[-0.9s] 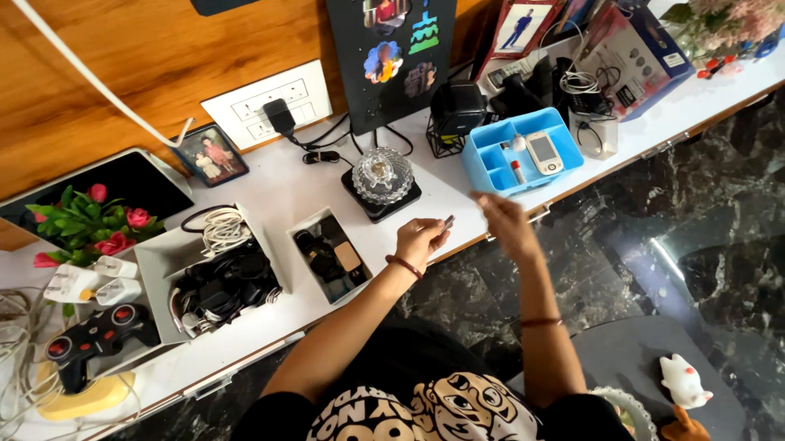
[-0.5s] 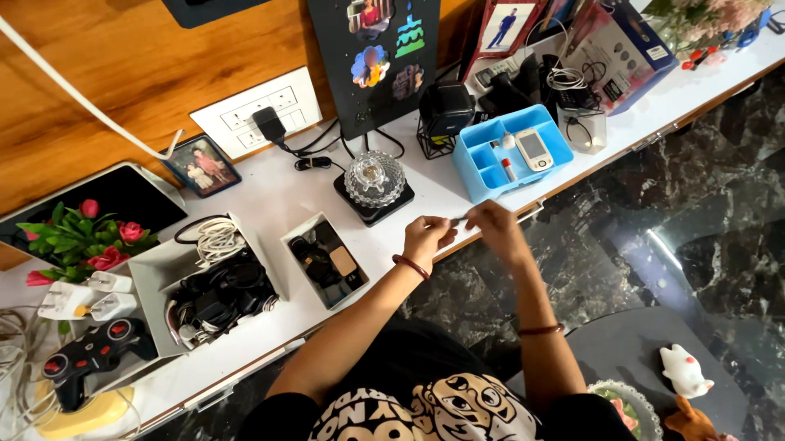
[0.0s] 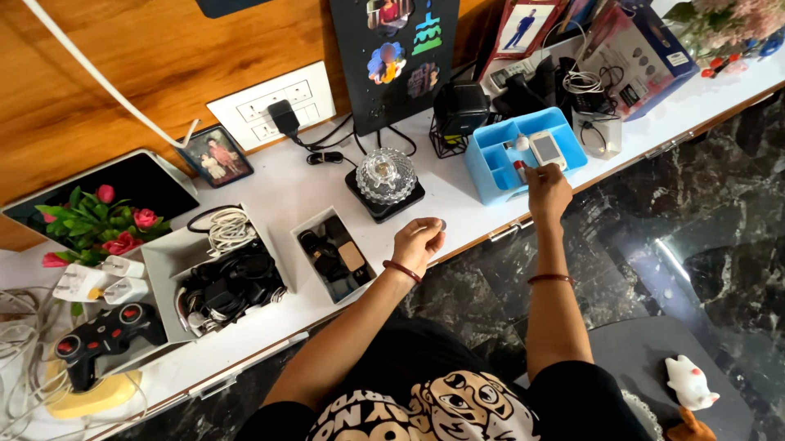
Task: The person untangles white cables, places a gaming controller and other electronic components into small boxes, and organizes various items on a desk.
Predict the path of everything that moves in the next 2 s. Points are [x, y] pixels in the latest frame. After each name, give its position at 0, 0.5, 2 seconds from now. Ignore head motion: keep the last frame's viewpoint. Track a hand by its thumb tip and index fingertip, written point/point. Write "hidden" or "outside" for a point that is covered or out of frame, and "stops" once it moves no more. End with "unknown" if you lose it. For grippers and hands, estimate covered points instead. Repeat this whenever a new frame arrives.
small dark USB stick: [504, 209] [546, 196] [439, 235]
left hand: [436, 224]/[435, 224] [435, 227]/[435, 227] [428, 260]/[428, 254]
right hand: [529, 169]/[536, 174] [561, 192]/[545, 170] [450, 229]/[439, 230]

